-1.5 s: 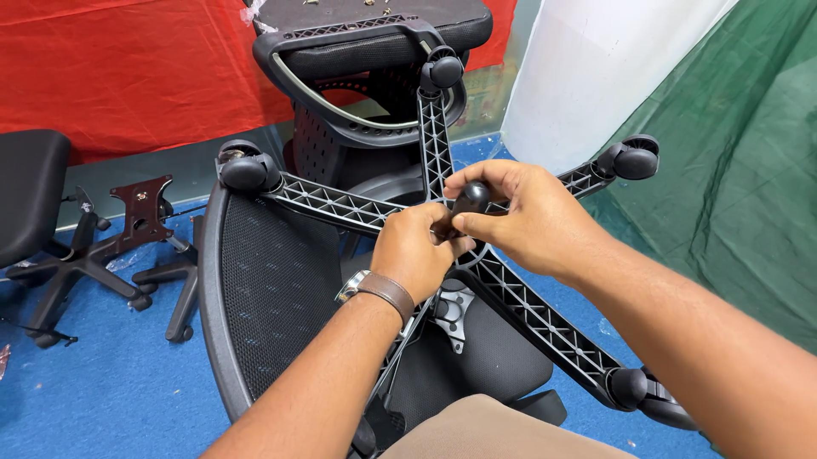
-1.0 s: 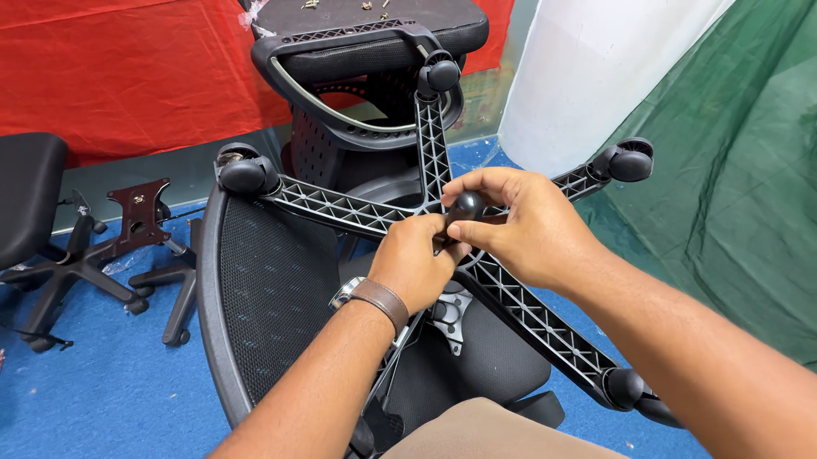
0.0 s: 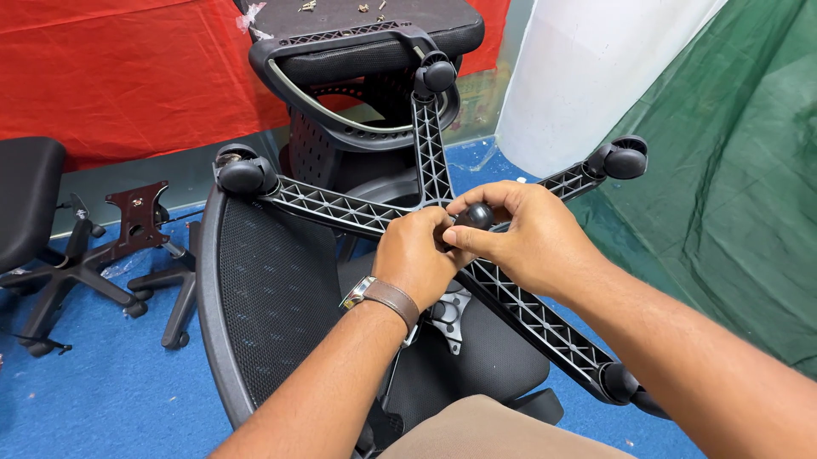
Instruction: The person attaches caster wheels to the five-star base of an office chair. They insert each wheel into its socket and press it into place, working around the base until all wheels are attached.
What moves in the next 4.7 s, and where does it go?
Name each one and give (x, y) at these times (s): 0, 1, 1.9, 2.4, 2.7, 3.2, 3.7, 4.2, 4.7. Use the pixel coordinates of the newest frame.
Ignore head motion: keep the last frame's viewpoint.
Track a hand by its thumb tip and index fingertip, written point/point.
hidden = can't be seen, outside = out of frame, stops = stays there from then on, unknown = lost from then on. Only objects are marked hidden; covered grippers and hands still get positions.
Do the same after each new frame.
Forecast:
black-handled screwdriver: (467, 222) (462, 213) (450, 215) (456, 210) (457, 209) (458, 207) (459, 211) stops
left hand: (477, 249)/(453, 238) (464, 254)/(458, 242) (463, 243)/(456, 225) (465, 241)/(456, 220) (460, 240)/(449, 219) (461, 236)/(449, 215) (467, 239)/(454, 209) stops
right hand: (449, 239)/(454, 224) (440, 215)/(434, 180) (444, 234)/(453, 205) (445, 231)/(448, 202) (441, 233)/(449, 199) (448, 227)/(456, 192) (448, 232)/(459, 210) (449, 228)/(461, 210) (458, 229)/(460, 200)

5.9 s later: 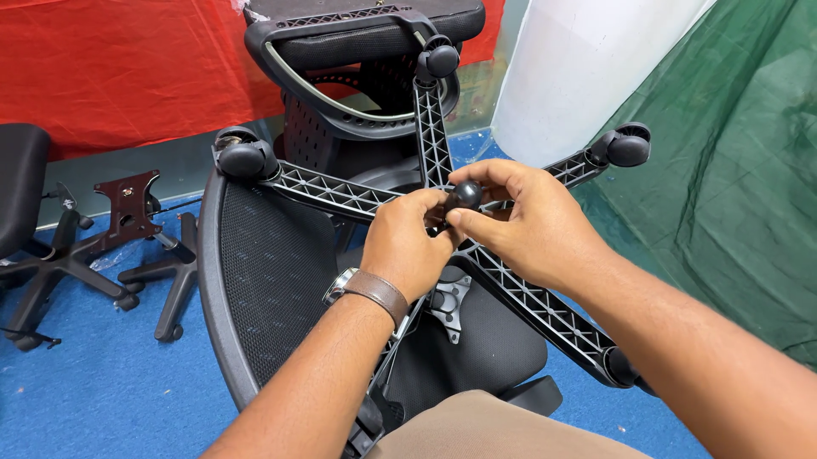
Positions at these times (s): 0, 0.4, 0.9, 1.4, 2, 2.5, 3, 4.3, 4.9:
black-handled screwdriver: (461, 200) (459, 197) (459, 194) (468, 200) (469, 196) (466, 198) (461, 191) (458, 186) (447, 187)
right hand: (459, 220)/(458, 188) (455, 217)/(447, 183) (453, 211)/(446, 180) (442, 209)/(463, 185) (452, 206)/(468, 203) (442, 210)/(467, 201) (447, 205)/(463, 192) (450, 203)/(459, 182) (444, 204)/(431, 185)

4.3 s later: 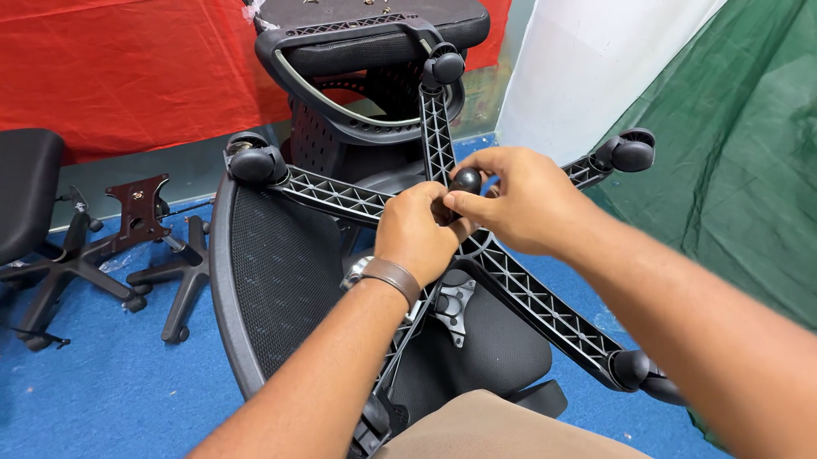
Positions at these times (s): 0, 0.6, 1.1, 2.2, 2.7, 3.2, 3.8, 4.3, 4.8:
black-handled screwdriver: (461, 187) (450, 188) (457, 185) (458, 187) (458, 194) (469, 198) (463, 204) (455, 212) (460, 218)
left hand: (472, 223)/(456, 209) (469, 217)/(454, 205) (472, 218)/(455, 206) (471, 219)/(449, 203) (473, 225)/(460, 206) (485, 225)/(471, 206) (467, 230)/(459, 205) (473, 232)/(463, 214) (463, 237)/(459, 213)
right hand: (453, 204)/(461, 184) (447, 205)/(434, 187) (455, 205)/(447, 178) (453, 207)/(452, 186) (452, 211)/(446, 194) (457, 215)/(456, 196) (449, 225)/(451, 202) (440, 232)/(452, 208) (450, 241)/(427, 208)

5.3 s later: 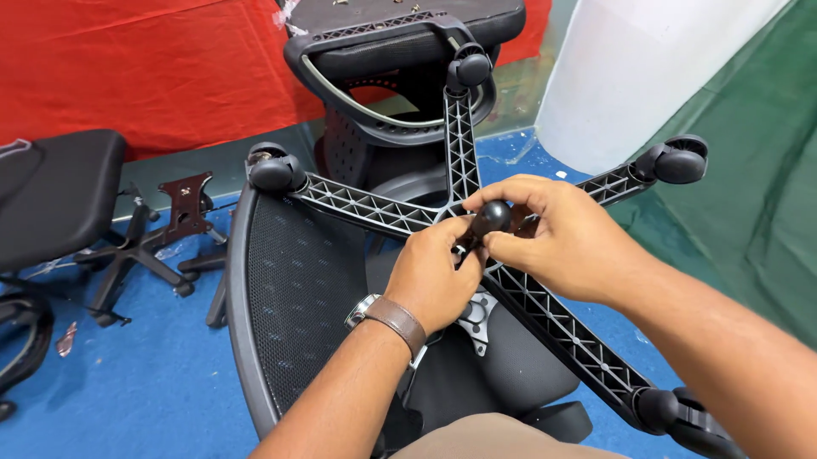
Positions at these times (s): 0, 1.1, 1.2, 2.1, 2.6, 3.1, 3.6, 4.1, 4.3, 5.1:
black-handled screwdriver: (485, 223) (480, 212) (480, 207) (498, 206) (543, 189) (553, 186) (505, 204) (501, 202) (492, 203) (498, 200)
five-star chair base with casters: (470, 237) (470, 237) (470, 237) (469, 214) (462, 210) (472, 229) (463, 218) (466, 223) (466, 226) (474, 232)
left hand: (485, 254)/(481, 234) (489, 241)/(479, 223) (485, 234)/(479, 222) (461, 332)/(419, 323) (484, 327)/(430, 330) (476, 319)/(435, 284) (490, 258)/(481, 244) (491, 254)/(479, 244) (487, 255)/(478, 236) (507, 252)/(488, 238)
right hand: (484, 242)/(475, 217) (476, 231)/(454, 198) (478, 226)/(453, 190) (464, 222)/(469, 214) (519, 184)/(517, 190) (532, 178)/(529, 187) (480, 213)/(485, 215) (480, 212)/(483, 217) (481, 215)/(483, 193) (483, 222)/(489, 204)

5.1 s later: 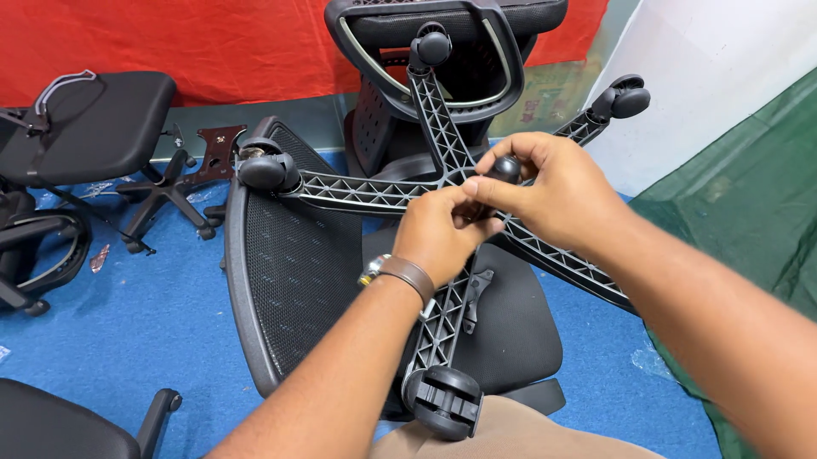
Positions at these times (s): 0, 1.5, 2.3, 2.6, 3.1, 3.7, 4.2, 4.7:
black-handled screwdriver: (498, 176) (480, 192) (484, 184) (485, 183) (495, 198) (479, 180) (489, 183) (494, 179)
left hand: (498, 228)/(486, 214) (500, 221)/(480, 198) (488, 220)/(477, 202) (494, 223)/(485, 203) (499, 232)/(493, 213) (486, 226)/(477, 207) (484, 222)/(482, 201) (499, 224)/(492, 209)
right hand: (476, 193)/(488, 179) (474, 207)/(474, 180) (491, 194)/(473, 159) (480, 196)/(475, 168) (470, 202)/(459, 151) (461, 198)/(482, 179) (473, 199)/(476, 171) (478, 194)/(481, 167)

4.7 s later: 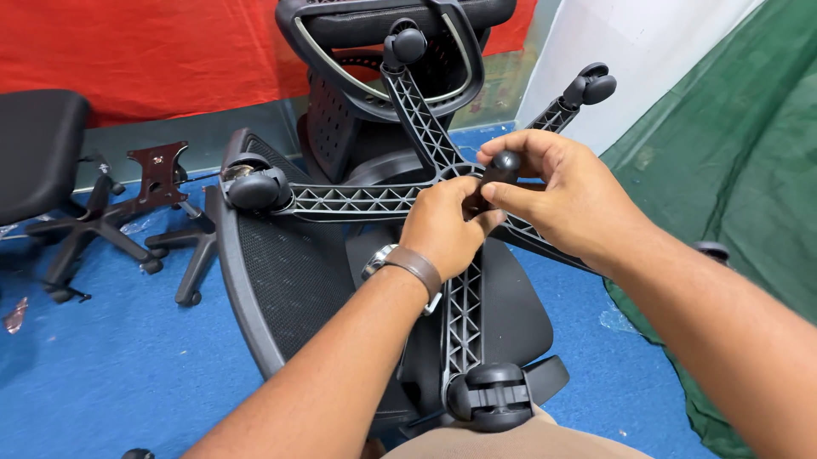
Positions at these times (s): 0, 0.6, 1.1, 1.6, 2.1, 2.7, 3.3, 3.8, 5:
black-handled screwdriver: (495, 175) (488, 178) (495, 183) (486, 190) (488, 197) (495, 193) (490, 195) (485, 186) (476, 182)
left hand: (503, 219)/(492, 204) (487, 215)/(483, 206) (492, 225)/(485, 202) (489, 228)/(473, 214) (494, 229)/(472, 222) (503, 223)/(486, 215) (497, 227)/(483, 225) (495, 221)/(487, 212) (494, 213)/(478, 205)
right hand: (487, 192)/(484, 165) (478, 191)/(472, 166) (473, 196)/(491, 188) (468, 209)/(481, 188) (479, 214)/(492, 193) (481, 208)/(474, 180) (475, 211)/(470, 186) (490, 199)/(468, 170) (485, 199)/(471, 168)

